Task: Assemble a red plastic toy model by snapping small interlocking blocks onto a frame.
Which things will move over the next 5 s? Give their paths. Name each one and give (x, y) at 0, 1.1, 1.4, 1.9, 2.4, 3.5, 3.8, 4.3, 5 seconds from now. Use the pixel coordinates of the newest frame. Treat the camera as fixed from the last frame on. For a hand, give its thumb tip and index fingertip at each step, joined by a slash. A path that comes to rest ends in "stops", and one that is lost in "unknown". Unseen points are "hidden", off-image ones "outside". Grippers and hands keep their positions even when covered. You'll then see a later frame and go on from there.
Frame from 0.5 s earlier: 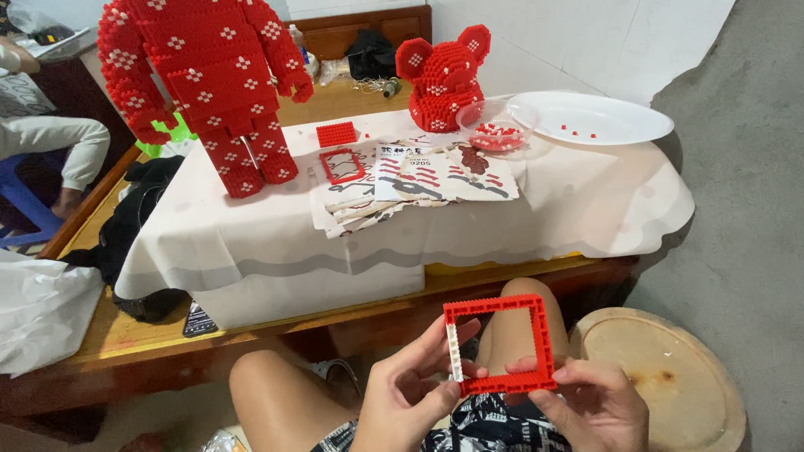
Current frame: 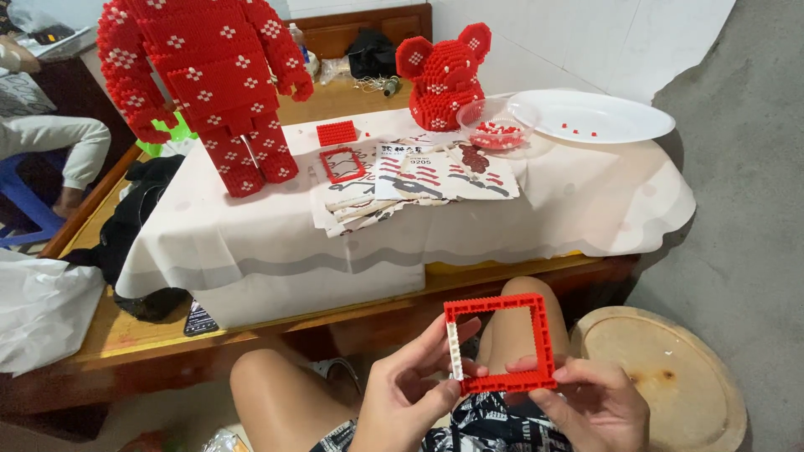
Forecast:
red block frame with white strip: (500, 344) (502, 343) (502, 340) (500, 340) (490, 343) (492, 387) (469, 399) (456, 404) (474, 407)
left hand: (462, 383)/(450, 308) (469, 389)/(452, 310) (471, 387)/(454, 308) (467, 388)/(453, 307) (499, 408)/(459, 353) (496, 416)/(474, 378) (490, 405)/(468, 366) (459, 394)/(456, 365) (480, 401)/(476, 372)
right hand: (534, 395)/(558, 379) (539, 396)/(565, 380) (546, 391)/(566, 378) (544, 388)/(564, 379) (540, 360)/(527, 318) (515, 361)/(512, 352) (493, 371)/(489, 364) (480, 381)/(469, 374) (492, 390)/(485, 386)

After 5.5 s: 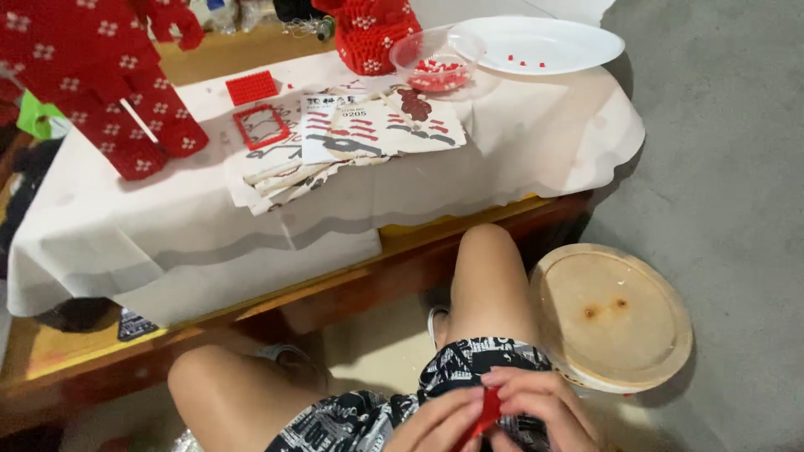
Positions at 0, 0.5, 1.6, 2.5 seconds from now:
red block frame with white strip: (485, 416) (457, 417) outside (494, 438)
left hand: (477, 438)/(482, 398) (424, 434)/(419, 407) (480, 424)/(478, 422) (460, 422)/(460, 414)
right hand: (492, 421)/(495, 410) (466, 421)/(484, 409) (492, 433)/(484, 429) (485, 409)/(480, 398)

